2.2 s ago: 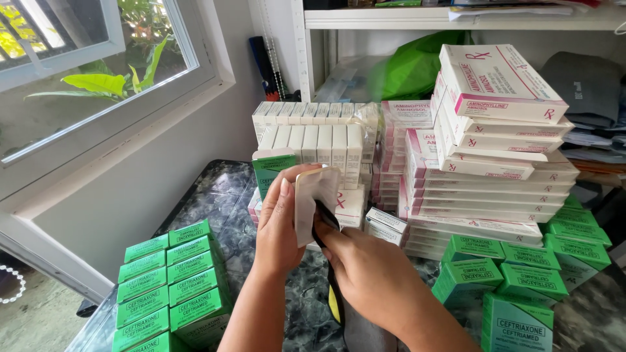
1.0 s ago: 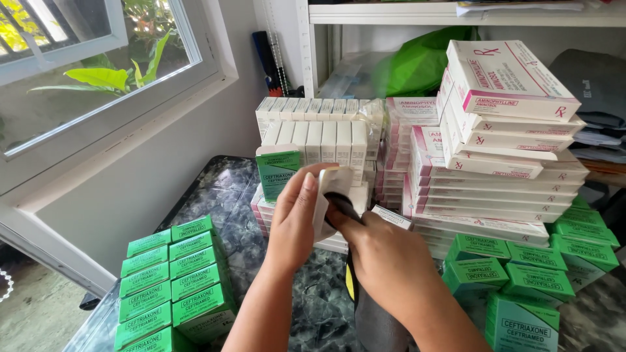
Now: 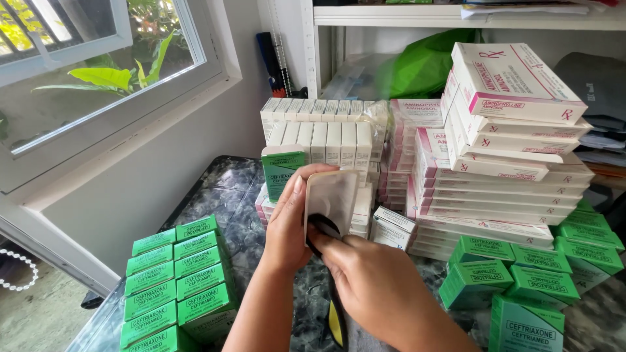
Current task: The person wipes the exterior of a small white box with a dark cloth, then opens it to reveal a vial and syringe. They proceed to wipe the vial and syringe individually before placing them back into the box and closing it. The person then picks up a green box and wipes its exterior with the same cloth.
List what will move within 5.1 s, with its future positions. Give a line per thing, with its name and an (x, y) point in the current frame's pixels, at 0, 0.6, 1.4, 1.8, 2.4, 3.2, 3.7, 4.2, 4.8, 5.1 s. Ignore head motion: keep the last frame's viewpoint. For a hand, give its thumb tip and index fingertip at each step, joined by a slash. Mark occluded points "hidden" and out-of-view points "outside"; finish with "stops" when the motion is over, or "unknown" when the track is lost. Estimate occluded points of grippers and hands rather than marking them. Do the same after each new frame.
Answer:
white plastic tray: (331, 201) (328, 202) (325, 198) (332, 204) (337, 205) (332, 204) (326, 191) (341, 188) (350, 192) (340, 202)
grey and yellow cloth: (342, 308) (331, 303) (326, 304) (328, 285) (341, 289) (362, 269) (344, 274) (377, 262) (370, 246) (359, 236)
left hand: (301, 182)/(328, 169) (295, 182)/(324, 166) (290, 178)/(321, 163) (304, 177)/(338, 168) (311, 179)/(341, 170) (308, 178)/(334, 166) (298, 168)/(324, 149) (324, 191)/(311, 178) (345, 198)/(330, 197) (328, 183)/(333, 189)
right hand: (329, 262)/(316, 241) (316, 264)/(311, 232) (313, 257)/(311, 235) (345, 232)/(335, 204) (365, 228)/(351, 207) (358, 212)/(350, 179) (323, 243)/(324, 224) (386, 190)/(379, 175) (379, 187)/(377, 161) (350, 203)/(345, 175)

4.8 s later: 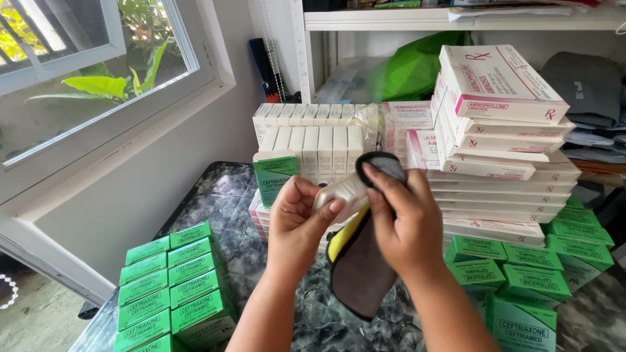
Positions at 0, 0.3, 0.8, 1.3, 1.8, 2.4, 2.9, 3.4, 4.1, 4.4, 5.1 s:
white plastic tray: (341, 197) (332, 206) (332, 183) (330, 195) (322, 190) (326, 188) (318, 189) (321, 199) (313, 196) (311, 196) (308, 196)
grey and yellow cloth: (362, 249) (349, 240) (333, 269) (359, 239) (339, 259) (370, 244) (359, 244) (360, 253) (369, 258) (356, 258) (351, 259)
left hand: (337, 203)/(323, 201) (320, 188)/(325, 194) (301, 184)/(309, 189) (296, 181)/(308, 185) (279, 178)/(292, 180) (281, 178)/(298, 171) (272, 176)/(289, 172) (287, 186)/(286, 172) (276, 182)/(277, 175) (275, 182)/(275, 175) (271, 182)/(272, 175)
right hand: (369, 191)/(367, 166) (340, 208)/(334, 180) (329, 216)/(324, 201) (351, 201)/(349, 174) (334, 218)/(329, 196) (408, 188)/(394, 171) (352, 202)/(356, 173) (382, 191)/(372, 173) (341, 220)/(355, 195) (339, 219)/(366, 212) (336, 214)/(354, 203)

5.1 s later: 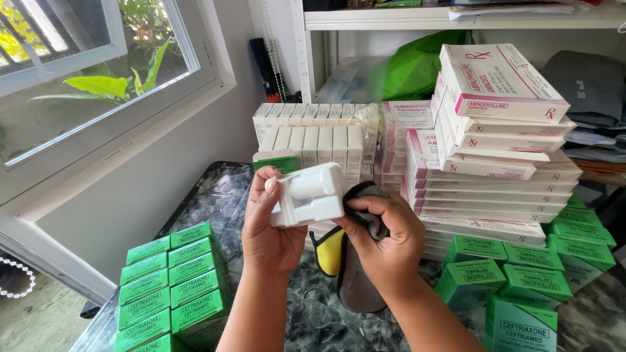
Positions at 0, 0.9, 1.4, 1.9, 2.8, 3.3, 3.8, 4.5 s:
white plastic tray: (308, 196) (313, 196) (312, 189) (319, 188) (318, 191) (330, 191) (338, 187) (322, 179)
left hand: (271, 182)/(272, 174) (276, 183)/(275, 175) (283, 187)/(272, 182) (311, 201)/(294, 201) (309, 204)/(290, 209) (336, 220)/(312, 219) (335, 217)/(316, 217) (283, 183)/(284, 177)
right hand: (337, 214)/(355, 203) (333, 214)/(358, 194) (340, 209)/(358, 186) (361, 198)/(368, 190) (364, 195)/(361, 182) (377, 195)/(373, 182) (348, 215)/(350, 194) (354, 198)/(355, 187)

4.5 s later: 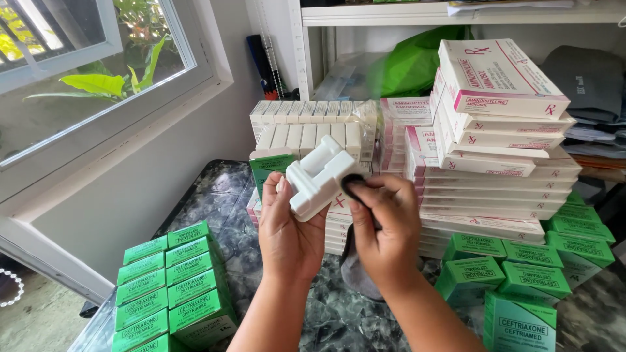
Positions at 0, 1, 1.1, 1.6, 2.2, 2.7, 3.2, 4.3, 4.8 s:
white plastic tray: (320, 178) (325, 191) (324, 190) (324, 192) (329, 200) (330, 202) (330, 205) (343, 183) (348, 185)
grey and yellow cloth: (356, 254) (366, 263) (357, 268) (372, 267) (393, 276) (394, 276) (396, 281) (365, 288) (429, 249)
left hand: (281, 182)/(282, 176) (290, 186)/(286, 179) (291, 186)/(283, 179) (296, 191)/(283, 182) (302, 194)/(291, 184) (309, 197)/(294, 187) (311, 201)/(297, 191) (342, 215)/(338, 190) (349, 208)/(352, 204)
right hand: (351, 197)/(352, 186) (370, 191)/(364, 175) (354, 198)/(358, 177) (365, 203)/(365, 186) (368, 216)/(373, 194) (366, 218)/(374, 198) (367, 221)/(370, 198) (349, 207)/(348, 195) (457, 170)/(450, 158)

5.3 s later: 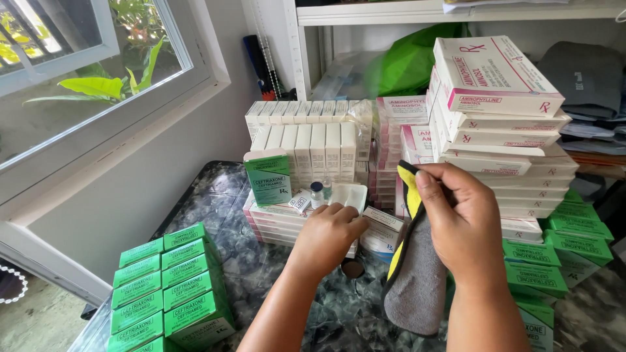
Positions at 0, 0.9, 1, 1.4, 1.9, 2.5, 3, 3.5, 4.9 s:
white plastic tray: (348, 199) (344, 205) (346, 207) (352, 208) (357, 207) (355, 214) (355, 220) (359, 224) (353, 217)
grey and yellow cloth: (415, 264) (404, 296) (404, 296) (404, 296) (409, 295) stops
glass vial with dark blue cap: (317, 194) (317, 194) (314, 194) (307, 192) (308, 184) (333, 194) (339, 198) (352, 215) (357, 223)
left hand: (353, 233)/(362, 225) (319, 202)/(304, 178) (319, 202)/(304, 178) (318, 197)/(295, 170) (316, 191)/(308, 168) (337, 202)/(333, 182) (342, 204)/(339, 188) (352, 222)/(358, 205) (352, 225)/(354, 214)
right hand: (418, 177)/(414, 174) (354, 244)/(349, 214) (353, 246)/(351, 216) (359, 242)/(362, 225) (363, 245)/(370, 225) (371, 248)/(374, 232) (378, 246)/(374, 233) stops

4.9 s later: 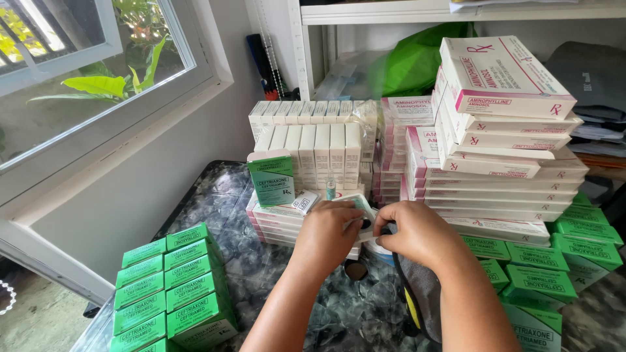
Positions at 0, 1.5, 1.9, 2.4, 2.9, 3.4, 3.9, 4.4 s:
white plastic tray: (360, 215) (357, 220) (358, 221) (356, 216) (355, 218) (348, 213) (343, 209) (341, 210)
glass vial with dark blue cap: (364, 221) (360, 216) (362, 217) (361, 215) (360, 214) (356, 209) (349, 206) (347, 208)
small glass ampoule with teal label: (331, 190) (342, 204) hidden hidden hidden hidden (333, 207) (333, 205)
left hand: (359, 224)/(361, 212) (349, 209)/(345, 194) (352, 220)/(358, 209) (355, 240)/(361, 230) (350, 229)/(347, 221) (348, 252)/(348, 214) (304, 214)/(308, 198) (347, 237)/(327, 209)
right hand: (383, 245)/(379, 234) (378, 244)/(375, 234) (377, 244)/(376, 234) (376, 244)/(375, 235) (377, 244)/(376, 235) (372, 237)/(373, 226) (363, 244)/(372, 219) (393, 237)/(391, 212)

